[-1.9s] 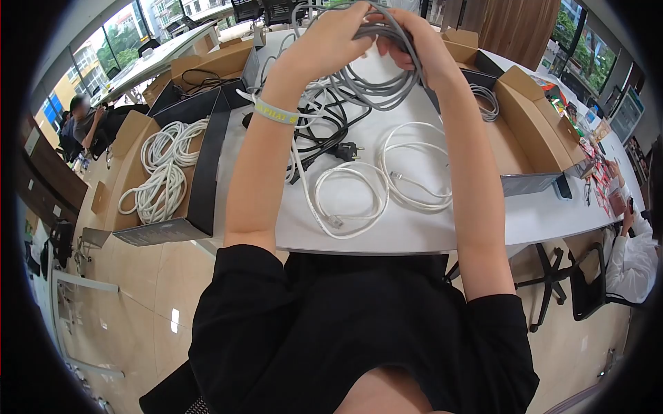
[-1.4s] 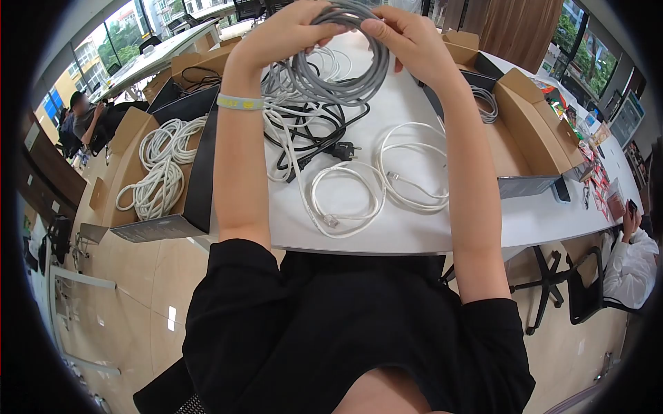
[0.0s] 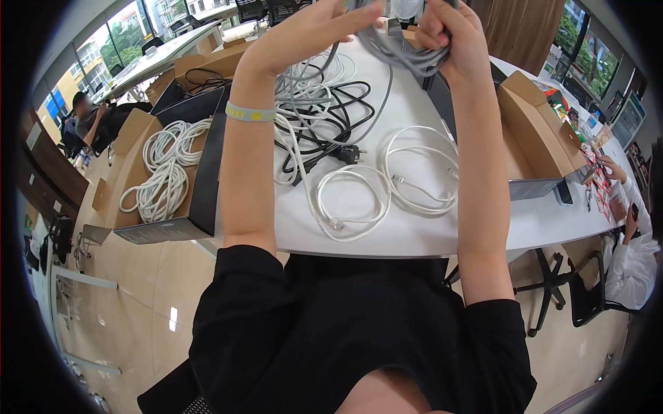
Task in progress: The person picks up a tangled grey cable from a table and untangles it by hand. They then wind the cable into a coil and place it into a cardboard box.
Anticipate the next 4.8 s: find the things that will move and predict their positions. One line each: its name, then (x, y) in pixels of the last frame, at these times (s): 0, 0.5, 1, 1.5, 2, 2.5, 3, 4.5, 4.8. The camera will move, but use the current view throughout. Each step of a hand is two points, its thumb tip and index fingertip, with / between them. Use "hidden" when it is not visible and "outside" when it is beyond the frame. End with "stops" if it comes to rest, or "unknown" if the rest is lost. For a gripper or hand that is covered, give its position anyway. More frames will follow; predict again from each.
coiled grey cable: (406, 39) (455, 9) (399, 12) (407, 40) (400, 43) (372, 84) (456, 39) (396, 38) (421, 25)
left hand: (370, 13)/(377, 5) (433, 23)/(432, 46) outside (408, 26)/(401, 25) (416, 24)/(402, 34) (385, 66)/(374, 60) (451, 66)/(432, 49) (397, 22)/(383, 14) (406, 20)/(414, 28)
right hand: outside/(440, 11) (491, 5)/outside (399, 10)/(411, 3) (418, 14)/(421, 15) (409, 15)/(424, 8) (370, 47)/(376, 34) (457, 10)/(449, 14) (409, 13)/(410, 7) (433, 2)/(444, 5)

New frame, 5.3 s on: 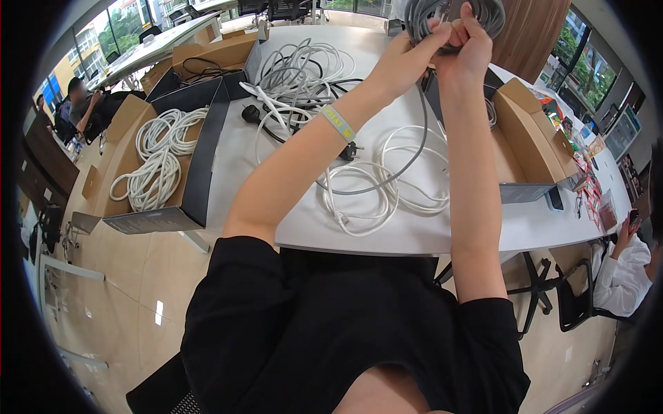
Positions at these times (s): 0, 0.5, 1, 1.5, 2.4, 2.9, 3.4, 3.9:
coiled grey cable: (454, 19) outside (353, 72) (390, 92) (421, 22) outside (430, 24) (408, 24)
left hand: (449, 36)/(447, 40) outside/(347, 2) (369, 31)/(359, 29) (386, 43)/outside (422, 39)/(425, 14) outside (448, 28)/(433, 41) (410, 37)/(418, 42)
right hand: (457, 12)/(458, 12) (372, 6)/(377, 7) (361, 30)/outside (399, 39)/(400, 36) (431, 3)/(430, 4) (425, 2)/outside (440, 18)/(426, 10) (419, 10)/(413, 9)

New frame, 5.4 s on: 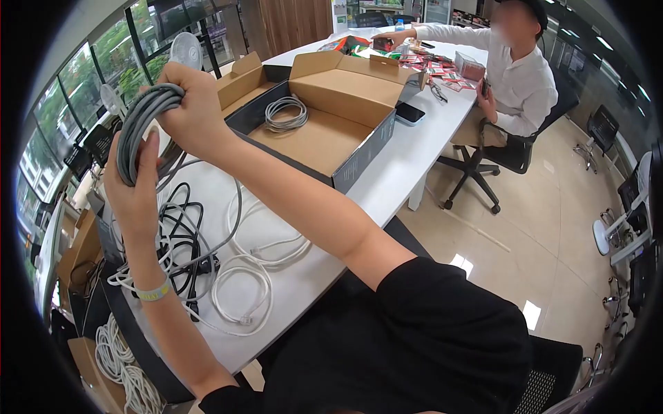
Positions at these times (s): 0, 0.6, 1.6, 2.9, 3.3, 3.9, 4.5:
coiled grey cable: (147, 126) (143, 108) (145, 209) (147, 132) (86, 193) (114, 152) (104, 163)
left hand: (145, 140)/(145, 132) (133, 150)/(129, 124) (143, 184)/(132, 182) (121, 138)/(135, 129) (92, 192)/(87, 188) (94, 158)/(96, 148) (86, 169)/(94, 165)
right hand: (151, 94)/(166, 101) (155, 87)/(167, 101) (148, 188)/(106, 162) (153, 92)/(145, 97) (115, 249)/(100, 188) (110, 137)/(121, 130) (113, 154)/(115, 148)

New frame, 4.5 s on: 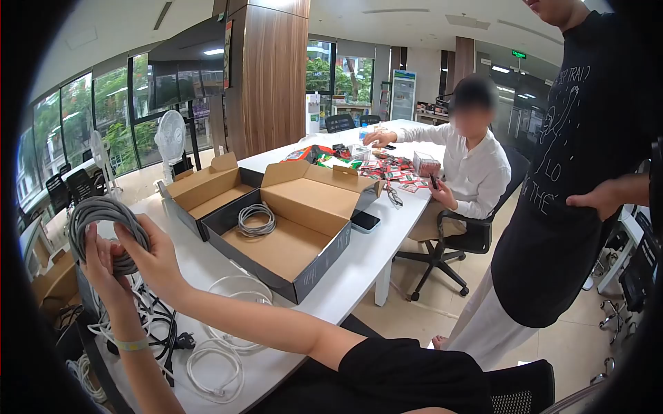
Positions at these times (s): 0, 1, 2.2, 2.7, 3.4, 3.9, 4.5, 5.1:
coiled grey cable: (108, 233) (129, 235) (144, 227) (140, 247) (158, 209) (130, 241) (131, 250) (144, 251)
left hand: (89, 229)/(96, 229) (114, 223)/(115, 220) (113, 227)/(134, 210) (144, 250)/(144, 249) (156, 233)/(156, 229) (118, 231)/(115, 247) (121, 232)/(119, 249) (133, 237)/(129, 231)
right hand: (120, 231)/(120, 225) (130, 219)/(140, 207) (146, 202)/(152, 200) (142, 233)/(124, 215) (168, 187)/(171, 182) (130, 223)/(133, 200) (137, 224)/(142, 201) (137, 232)/(141, 219)

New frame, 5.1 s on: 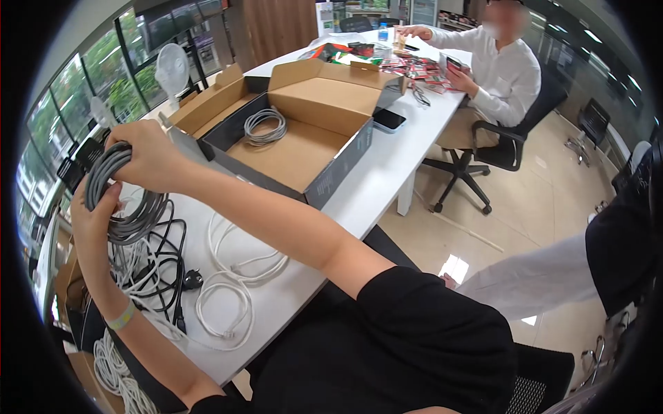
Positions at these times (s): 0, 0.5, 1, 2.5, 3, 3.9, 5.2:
coiled grey cable: (124, 194) (114, 161) (118, 205) (108, 164) (109, 186) (101, 158) (107, 181)
left hand: (111, 182)/(109, 177) (95, 167)/(101, 151) (106, 202)/(91, 181) (96, 186)/(77, 168) (99, 192)/(90, 185) (94, 191)/(82, 169) (115, 198)/(96, 153)
right hand: (112, 175)/(115, 159) (119, 127)/(126, 129) (113, 182)/(98, 158) (116, 146)/(117, 116) (115, 167)/(95, 163) (136, 138)/(185, 5) (99, 143)/(119, 141)

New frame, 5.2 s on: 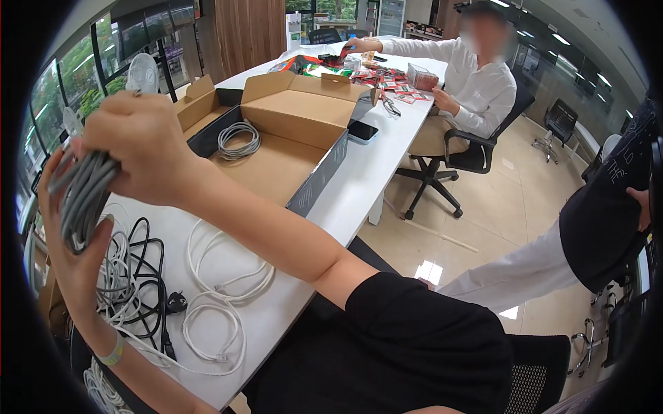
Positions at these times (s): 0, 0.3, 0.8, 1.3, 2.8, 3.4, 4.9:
coiled grey cable: (87, 197) (88, 182) (89, 168) (75, 213) (101, 179) (107, 236) (145, 229)
left hand: (94, 217)/(74, 164) (108, 206)/(97, 190) (85, 201)/(77, 179) (62, 221)/(51, 203) (97, 181)/(85, 151) (127, 224)/(112, 210) (95, 197)/(89, 198)
right hand: (79, 152)/(101, 151) (94, 125)/(102, 134) (97, 148)/(91, 168) (85, 201)/(90, 112) (117, 160)/(108, 141) (123, 207)/(87, 194) (122, 215)/(112, 208)

